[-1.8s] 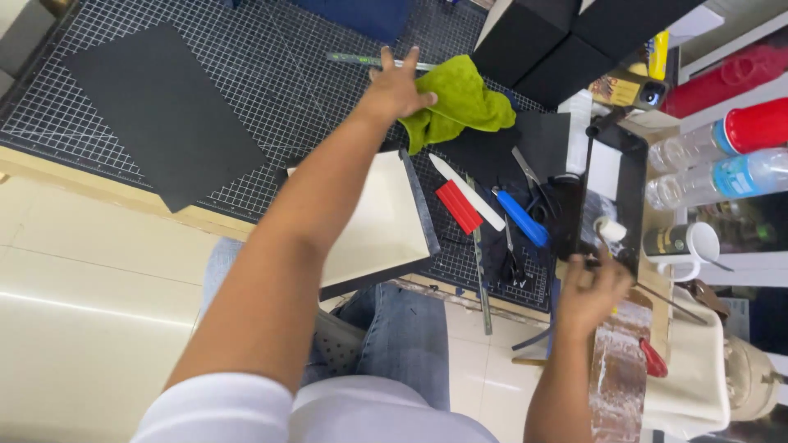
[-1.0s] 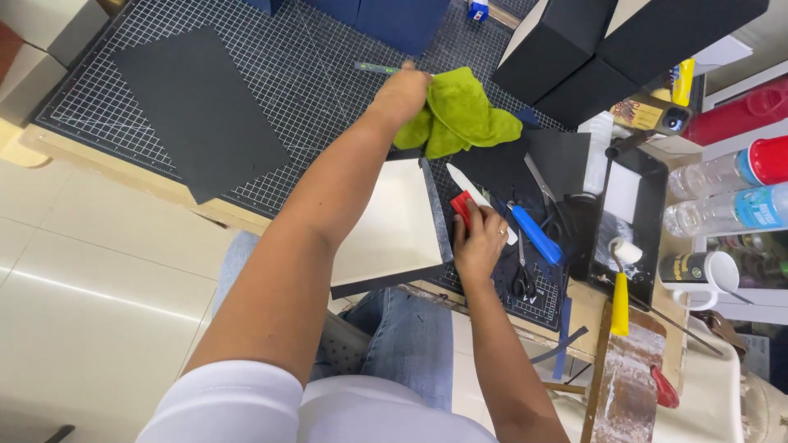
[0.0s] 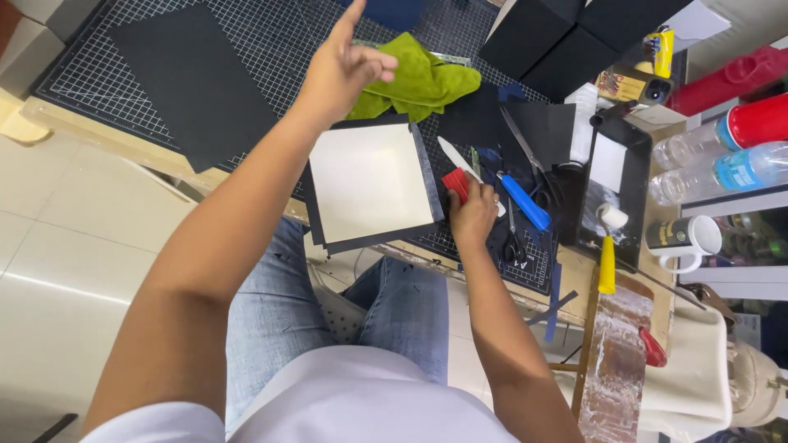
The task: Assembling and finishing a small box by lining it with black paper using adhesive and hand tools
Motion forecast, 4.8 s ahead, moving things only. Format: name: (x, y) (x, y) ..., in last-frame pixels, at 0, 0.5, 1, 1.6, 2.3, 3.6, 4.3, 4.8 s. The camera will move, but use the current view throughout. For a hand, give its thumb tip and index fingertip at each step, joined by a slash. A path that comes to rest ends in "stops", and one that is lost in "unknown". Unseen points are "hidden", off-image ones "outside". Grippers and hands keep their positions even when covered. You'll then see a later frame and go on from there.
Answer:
black box with white interior: (371, 182) (371, 182) (371, 182) (371, 182) (371, 182) (356, 167) (359, 173) (359, 174)
left hand: (381, 64)/(358, 1) (392, 173)/(379, 93) (385, 215)/(374, 127) (377, 219)/(358, 130) (383, 184)/(391, 148) (430, 187)/(396, 141) (429, 199)/(409, 161) (429, 198)/(407, 160)
right hand: (453, 192)/(467, 173) (416, 164)/(420, 151) (404, 171)/(406, 171) (419, 173)/(422, 171) (377, 303)/(371, 285) (452, 167)/(443, 167) (479, 170)/(479, 165) (454, 162)/(453, 142)

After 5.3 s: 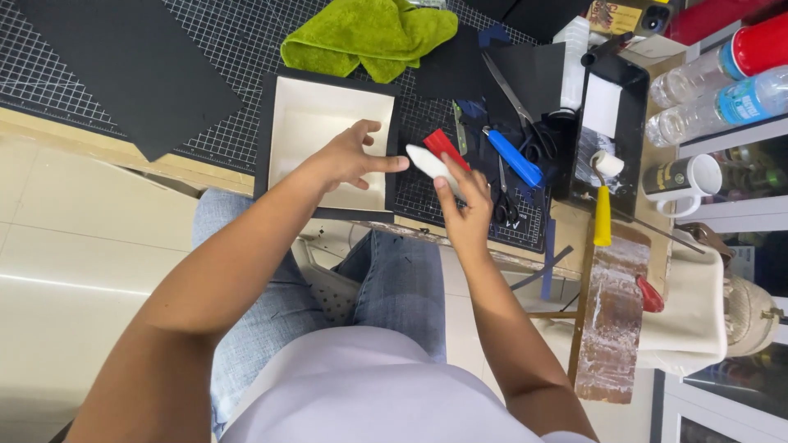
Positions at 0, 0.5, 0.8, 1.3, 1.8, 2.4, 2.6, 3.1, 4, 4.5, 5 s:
black box with white interior: (329, 145) (332, 142) (332, 142) (332, 142) (334, 144) (337, 148) (333, 148) (331, 141) (337, 127) stops
green cloth: (367, 38) (367, 38) (379, 27) (370, 31) (359, 41) stops
white bone folder: (441, 174) (425, 160) (425, 149) (432, 135) (425, 124) (406, 200) (419, 150) (490, 170) (484, 187) stops
left hand: (408, 167)/(376, 130) (375, 164)/(365, 119) (349, 24)/outside (317, 11)/(311, 16) (361, 96)/(362, 73) (361, 101)/(367, 75) (360, 103)/(367, 79) (387, 142)/(414, 130) (376, 199)/(374, 197) (378, 193)/(373, 190) (375, 192)/(370, 188)
right hand: (439, 181)/(444, 156) (424, 172)/(427, 149) (425, 171)/(427, 148) (436, 165)/(442, 139) (424, 137)/(428, 114) (408, 209)/(406, 187) (417, 156)/(420, 137) (490, 178)/(498, 153) (397, 152)/(410, 124) (396, 202)/(389, 196) (395, 193)/(379, 192)

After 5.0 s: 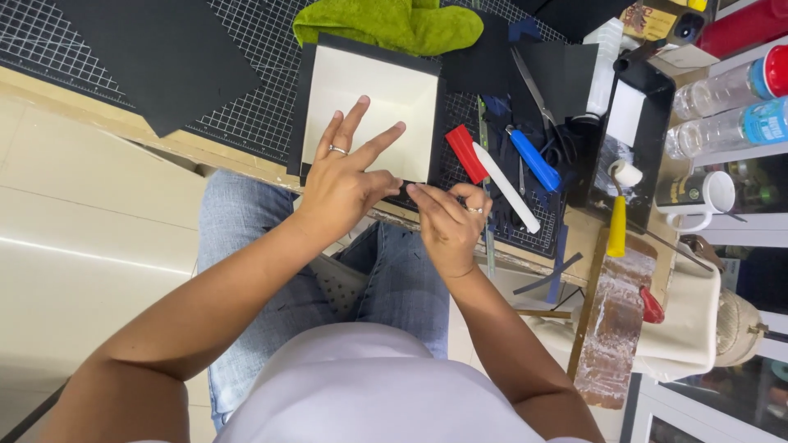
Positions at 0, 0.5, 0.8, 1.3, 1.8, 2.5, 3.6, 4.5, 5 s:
black box with white interior: (369, 117) (369, 119) (370, 122) (367, 124) (364, 125) (360, 126) (367, 128) (373, 109) (388, 107)
white bone folder: (506, 187) (506, 187) (506, 187) (506, 187) (506, 187) (506, 187) (506, 187) (503, 177) (466, 169)
left hand: (403, 188)/(398, 183) (398, 191)/(393, 186) (385, 187)/(364, 189) (366, 179)/(339, 192) (352, 181)/(331, 177) (321, 176)/(299, 183) (330, 181)/(298, 174) (344, 186)/(316, 177) (362, 75)/(358, 24)
right hand: (424, 191)/(408, 190) (418, 195)/(405, 190) (429, 203)/(401, 184) (405, 193)/(377, 180) (390, 195)/(352, 173) (360, 188)/(326, 167) (425, 195)/(407, 186) (507, 193)/(521, 180) (473, 193)/(478, 174)

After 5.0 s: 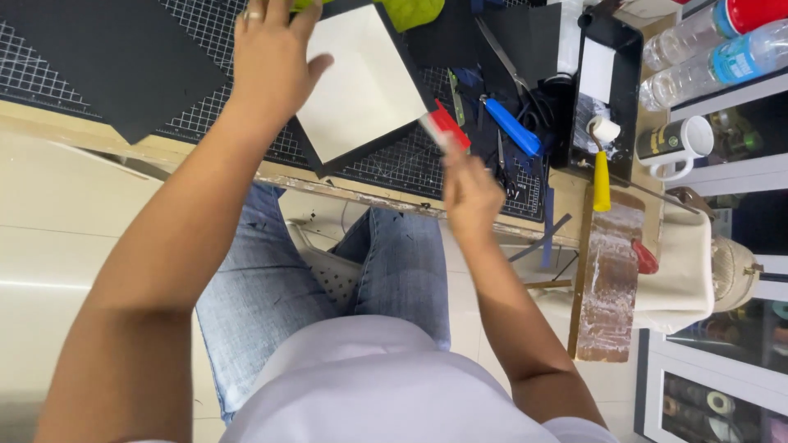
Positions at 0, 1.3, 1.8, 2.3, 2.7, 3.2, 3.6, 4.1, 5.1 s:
black box with white interior: (355, 84) (338, 66) (342, 82) (351, 81) stops
white bone folder: (441, 138) (442, 147) (402, 166) (387, 157) (372, 166) (394, 146) (400, 141) (383, 152) (359, 175)
left hand: (326, 57)/(314, 4) (272, 28)/(303, 15) (379, 87)/(421, 47) (400, 77)/(411, 35) (392, 75)/(406, 38) (388, 76)/(409, 41) (390, 84)/(390, 9) (390, 72)/(387, 16) (392, 72)/(394, 31)
right hand: (452, 162)/(453, 140) (444, 180)/(456, 153) (412, 189)/(413, 164) (400, 182)/(400, 154) (388, 195)/(386, 166) (404, 166)/(406, 141) (404, 166)/(409, 142) (393, 174)/(394, 149) (373, 201)/(373, 171)

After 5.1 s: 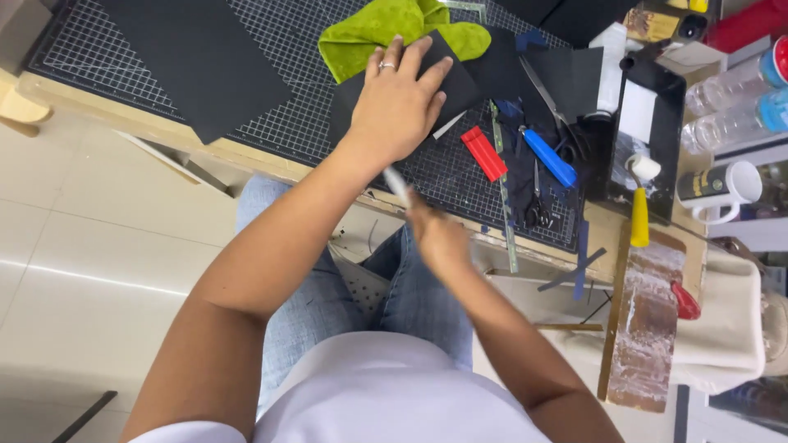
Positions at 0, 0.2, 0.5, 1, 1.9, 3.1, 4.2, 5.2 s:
white bone folder: (399, 188) (417, 174) (427, 162) (386, 194) (428, 158) (441, 148) (416, 164) (428, 161)
right hand: (410, 214)/(412, 186) (423, 199)/(432, 171) (434, 192)/(442, 161) (396, 219)/(397, 191) (436, 174)/(432, 160) (446, 166)/(448, 148) (426, 176)/(418, 164) (435, 182)/(438, 160)

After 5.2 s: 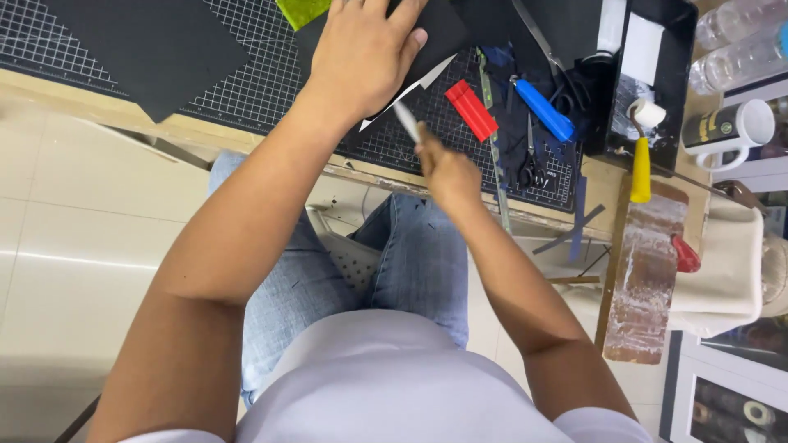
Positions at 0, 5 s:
black box with white interior: (382, 49) (403, 58)
white bone folder: (409, 124) (436, 122)
left hand: (422, 31)/outside (408, 21)/(384, 13)
right hand: (418, 148)/(420, 123) (434, 141)/(443, 117)

